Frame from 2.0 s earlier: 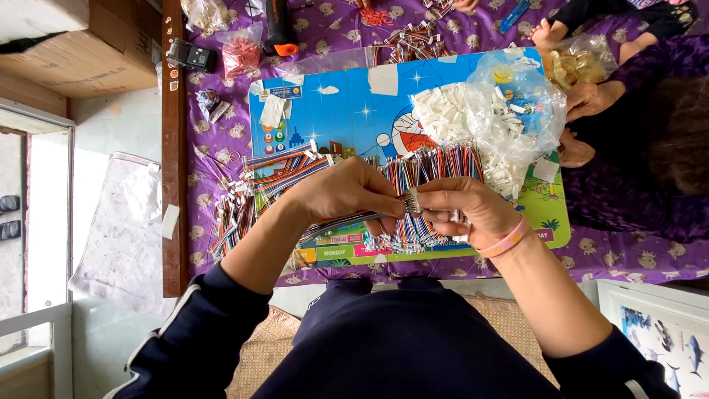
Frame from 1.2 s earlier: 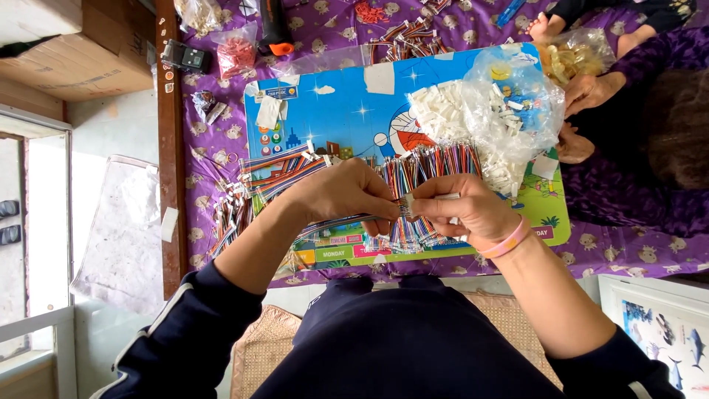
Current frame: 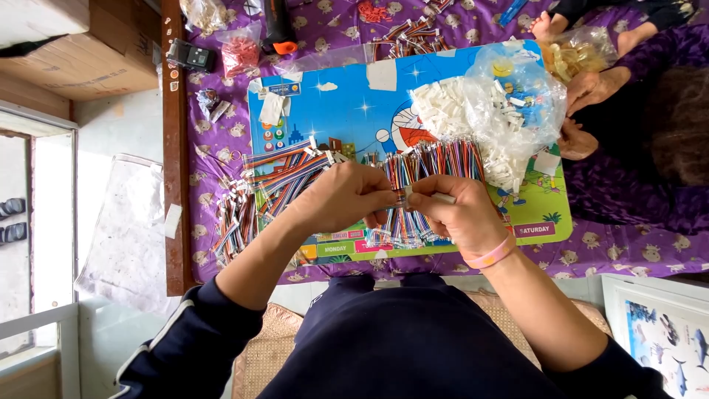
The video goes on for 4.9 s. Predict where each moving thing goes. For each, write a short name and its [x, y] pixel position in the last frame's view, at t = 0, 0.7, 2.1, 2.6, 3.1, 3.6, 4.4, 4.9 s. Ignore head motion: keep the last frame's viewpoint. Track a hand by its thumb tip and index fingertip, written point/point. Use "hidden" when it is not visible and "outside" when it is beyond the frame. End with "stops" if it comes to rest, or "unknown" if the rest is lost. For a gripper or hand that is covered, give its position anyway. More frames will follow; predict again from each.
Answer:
multicolored ribbon cable: [354, 213] [347, 216] [343, 214] [347, 199] [351, 196] [300, 177] hidden hidden
small white plastic connector: [407, 199] [397, 203] [388, 201] [392, 183] [395, 182] [329, 141] hidden hidden
multicolored ribbon cable: hidden hidden hidden hidden hidden hidden [382, 155] [380, 141]
handful of white plastic connectors: [444, 199] [431, 205] hidden hidden hidden [447, 175] hidden hidden
left hand: [393, 196]/[392, 210] [382, 201]/[379, 219] [373, 201]/[371, 212] [384, 189]/[382, 201] [385, 186]/[380, 196] [362, 173]/[356, 161] [411, 190]/[415, 199] [398, 161]/[407, 166]
right hand: [409, 199]/[406, 194] [398, 204]/[397, 200] [392, 201]/[389, 198] [398, 183]/[392, 189] [398, 178]/[397, 189] [443, 132]/[423, 150] [408, 205]/[403, 208] [398, 195]/[400, 202]

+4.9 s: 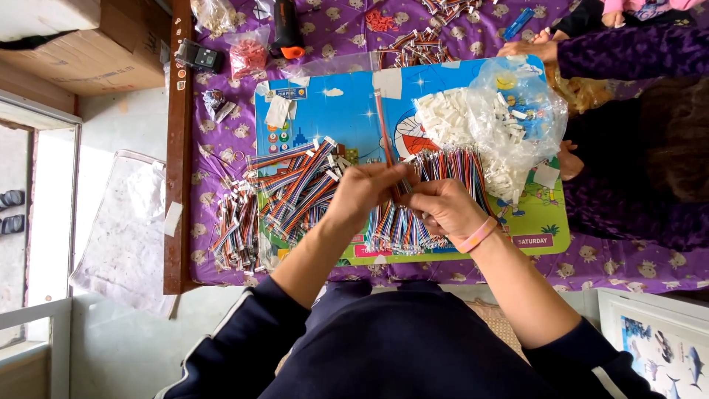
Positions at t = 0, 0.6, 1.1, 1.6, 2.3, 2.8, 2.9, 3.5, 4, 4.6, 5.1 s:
multicolored ribbon cable: [387, 146] [394, 199] [389, 206] [389, 203] [384, 213] [381, 219] [382, 218] [384, 208] [381, 213] [374, 213] [370, 213]
handful of white plastic connectors: hidden [438, 163] [441, 174] [436, 173] [435, 182] [432, 185] [431, 184] [430, 183] [430, 182] [426, 182] [424, 182]
left hand: [405, 166]/[412, 172] [419, 158]/[420, 166] [419, 169]/[419, 177] [416, 163]/[419, 172] [411, 177]/[415, 187] [409, 180]/[408, 197] [411, 181]/[408, 198] [410, 176]/[410, 186] [412, 178]/[409, 188] [407, 172]/[412, 178] [406, 172]/[410, 181]
right hand: [403, 200]/[404, 207] [410, 134]/[410, 147] [417, 149]/[414, 158] [408, 149]/[407, 152] [410, 161]/[406, 166] [409, 162]/[406, 167] [408, 163]/[407, 166] [405, 157]/[407, 161] [404, 159]/[400, 162] [400, 152]/[401, 160] [399, 152]/[401, 164]

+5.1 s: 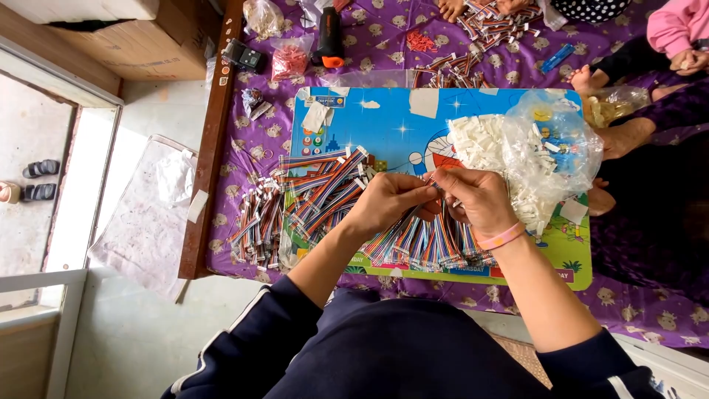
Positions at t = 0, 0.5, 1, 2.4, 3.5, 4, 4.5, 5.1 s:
multicolored ribbon cable: [399, 225] [402, 219] [404, 219] [387, 215] [383, 213] [383, 211] [380, 213] [376, 221]
small white plastic connector: hidden hidden [439, 186] [445, 200] [443, 202] [442, 202] [439, 203] [438, 208]
handful of white plastic connectors: [455, 202] [464, 200] [464, 215] [484, 220] hidden hidden hidden hidden
left hand: [440, 190]/[442, 199] [433, 187]/[435, 194] [440, 196]/[440, 205] [435, 208]/[436, 211] [432, 209]/[433, 212] [432, 210]/[433, 213] [430, 211]/[431, 215] [427, 214]/[427, 221]
right hand: [434, 169]/[435, 182] [453, 170]/[441, 168] [444, 182]/[444, 176] [455, 197]/[442, 192] [450, 201]/[441, 194] [452, 201]/[444, 193] [445, 205]/[439, 195] [443, 208]/[438, 203]

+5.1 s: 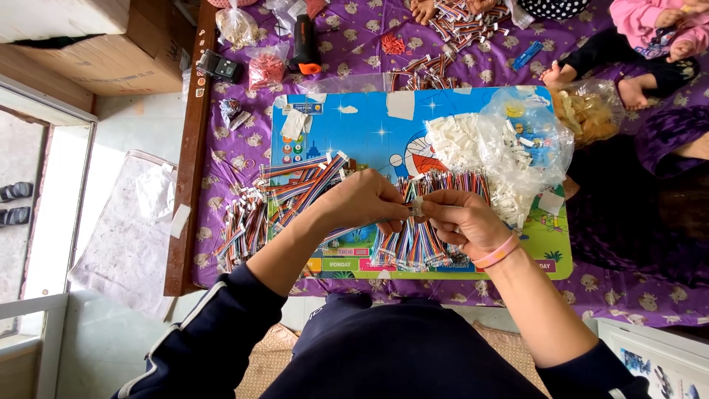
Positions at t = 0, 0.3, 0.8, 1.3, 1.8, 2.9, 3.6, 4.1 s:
multicolored ribbon cable: [359, 224] [358, 224] [361, 220] [361, 219] [363, 215] [363, 212] [371, 227] [373, 235]
small white plastic connector: [419, 207] [417, 208] [421, 207] [416, 206] [416, 196] [416, 193] [423, 200] [422, 206]
left hand: [408, 214]/[408, 221] [407, 213]/[408, 218] [407, 211]/[411, 211] [406, 211]/[407, 217] [407, 202]/[410, 214] [404, 184]/[403, 195] [409, 195]/[403, 201] [409, 204]/[402, 211]

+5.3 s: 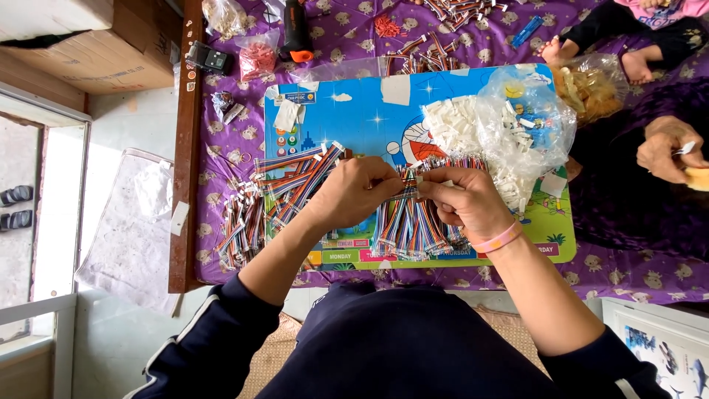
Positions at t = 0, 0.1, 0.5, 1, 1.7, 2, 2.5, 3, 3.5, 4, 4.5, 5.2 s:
multicolored ribbon cable: [366, 207] [365, 208] [362, 200] [362, 195] [363, 181] [366, 176] [326, 190] hidden hidden hidden hidden hidden
small white plastic connector: [419, 183] [420, 182] [417, 181] [415, 178] [419, 177] [422, 175] [361, 186] [363, 184] [363, 184] hidden hidden hidden
multicolored ribbon cable: hidden hidden hidden hidden hidden hidden hidden [386, 204] [386, 161] [384, 159] [380, 172] [408, 201]
handful of white plastic connectors: hidden hidden hidden hidden hidden hidden [452, 201] [457, 211] hidden hidden hidden [452, 177]
left hand: [398, 180]/[400, 191] [397, 179]/[400, 190] [400, 177]/[400, 185] [402, 180]/[399, 192] [408, 182]/[409, 180] [398, 177]/[401, 178] [353, 171]/[355, 171] [395, 218]/[391, 221] [410, 210]/[406, 218] [403, 165]/[412, 171] [371, 132]/[383, 134] [428, 173]/[432, 178]
right hand: [422, 187]/[417, 181] [424, 187]/[418, 181] [416, 187]/[414, 180] [420, 180]/[417, 174] [427, 176]/[421, 172] [429, 175]/[422, 173] [440, 166]/[426, 181] [442, 180]/[432, 196] [412, 217]/[406, 218] [408, 215]/[406, 219] [405, 230]/[398, 228] [422, 148]/[418, 157]

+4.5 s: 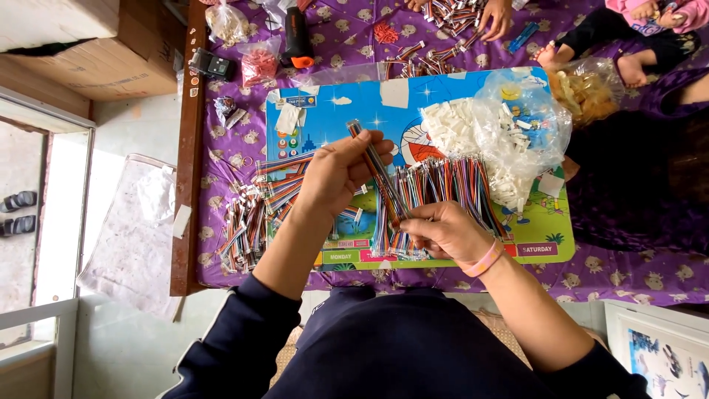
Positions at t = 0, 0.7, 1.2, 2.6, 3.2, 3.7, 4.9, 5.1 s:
multicolored ribbon cable: [378, 172] [406, 199] [404, 194] [401, 207] [399, 207] [398, 209] [391, 216] [390, 219]
handful of white plastic connectors: hidden [449, 176] [444, 168] [448, 180] [444, 179] [440, 178] [444, 188] [438, 193]
left hand: [369, 133]/[381, 135] [425, 171]/[429, 177] [422, 164]/[423, 174] [415, 183]/[417, 186] [419, 181]/[421, 187] [411, 185]/[412, 191] [412, 184]/[411, 196] [416, 187]/[416, 196]
right hand: [403, 228]/[397, 227] [419, 148]/[415, 157] [415, 140]/[413, 147] [421, 152]/[427, 176] [419, 149]/[431, 174] [413, 152]/[423, 172] [418, 155]/[438, 186] [409, 159]/[424, 188]

